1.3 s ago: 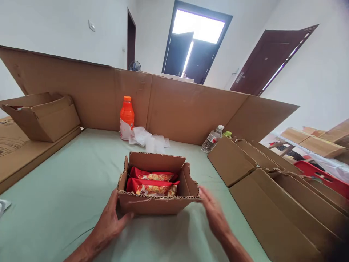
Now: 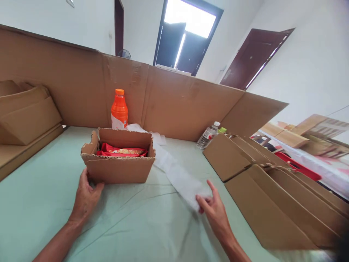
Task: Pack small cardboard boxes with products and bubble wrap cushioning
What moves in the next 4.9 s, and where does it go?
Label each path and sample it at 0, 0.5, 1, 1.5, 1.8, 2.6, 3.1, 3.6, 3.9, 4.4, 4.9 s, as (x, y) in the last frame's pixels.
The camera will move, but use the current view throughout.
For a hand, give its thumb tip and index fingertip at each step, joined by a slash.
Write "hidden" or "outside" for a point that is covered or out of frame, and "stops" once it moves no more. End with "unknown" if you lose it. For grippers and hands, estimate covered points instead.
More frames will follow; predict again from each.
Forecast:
cardboard box with red snack packs: (120, 156) (123, 163) (123, 163) (123, 163) (123, 163) (123, 163) (123, 163) (123, 163) (123, 163) (123, 163) (122, 157)
long bubble wrap strip: (188, 188) (161, 249) (154, 257) (154, 247) (155, 230) (154, 237) (153, 243) (147, 246) (155, 257) (167, 235) (149, 140)
short bubble wrap sheet: (164, 160) (165, 170) stops
left hand: (103, 178)/(90, 165) outside/(155, 255) outside outside (139, 241)/(145, 234) (138, 246)/(146, 227) (140, 257)/(151, 235) (131, 252)/(144, 217) (138, 258)/(155, 227) (109, 176)/(117, 155) (101, 178)/(113, 166)
right hand: (197, 192)/(206, 179) outside (165, 186)/(160, 180) (160, 238)/(151, 225) (186, 222)/(179, 213) (172, 256)/(166, 242) (161, 252)/(153, 241) (159, 249)/(154, 240) outside/(158, 223) (173, 234)/(169, 225) (156, 146)/(155, 144)

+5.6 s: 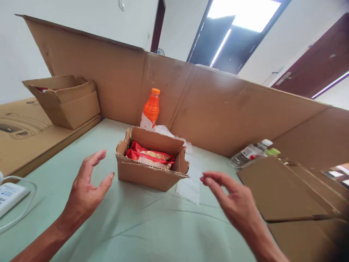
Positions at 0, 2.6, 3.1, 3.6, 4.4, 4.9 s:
cardboard box with red snack packs: (153, 160) outside outside outside outside outside
open packed cardboard box: (67, 102) (67, 102) (69, 95) (72, 99) (56, 92) (56, 92)
left hand: (113, 172)/(106, 151) outside (64, 94)/(60, 74) (75, 91)/(77, 81) outside (15, 112)/outside
right hand: (198, 177)/(194, 172) (145, 187)/(143, 181) (145, 190)/(142, 185) stops

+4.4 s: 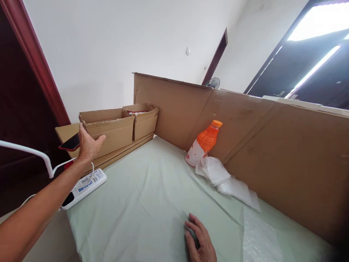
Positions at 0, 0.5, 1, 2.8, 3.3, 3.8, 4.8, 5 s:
cardboard box with red snack packs: (108, 132) (136, 152) stops
short bubble wrap sheet: (262, 237) (262, 237) (262, 237) (262, 237) (262, 237) (262, 237) outside outside
cardboard box with red and beige snack bags: hidden hidden hidden hidden hidden outside (221, 212) (237, 225)
open packed cardboard box: (143, 120) (143, 120) (147, 121) hidden hidden (159, 134) stops
left hand: (106, 135)/(83, 121) (123, 130)/(113, 109) (143, 121)/(145, 114) outside unknown

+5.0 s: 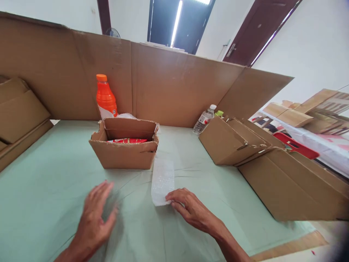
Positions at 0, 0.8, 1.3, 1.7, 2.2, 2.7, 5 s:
short bubble wrap sheet: (162, 182) (153, 197) (148, 207) (146, 222) (150, 225) (171, 187) hidden
cardboard box with red and beige snack bags: (125, 145) (125, 145) (125, 145) (125, 145) (125, 145) (131, 144) (65, 126)
left hand: (112, 202)/(112, 181) (144, 226)/(147, 202) (136, 220)/(140, 200) (134, 223)/(137, 202) (132, 231)/(143, 203) (103, 147)/(116, 138) unknown
right hand: (173, 201)/(167, 201) (164, 219)/(157, 218) (162, 231)/(151, 224) (156, 222)/(149, 216) (159, 231)/(152, 213) (177, 186)/(175, 183) (78, 148)/(82, 129)

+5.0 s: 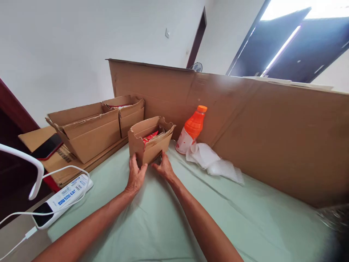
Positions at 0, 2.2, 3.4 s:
cardboard box with white carton: hidden outside (211, 208)
right hand: (152, 163)/(160, 148) outside unknown

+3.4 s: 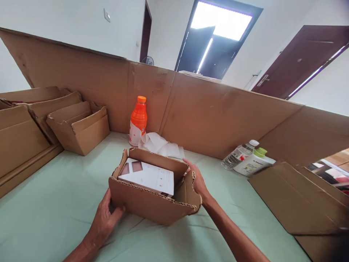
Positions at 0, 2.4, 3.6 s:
cardboard box with white carton: (154, 186) (144, 185) (144, 185)
bubble wrap strip: hidden (184, 248) outside
bubble wrap piece: hidden (196, 152) outside
left hand: (123, 203)/(121, 191) outside outside

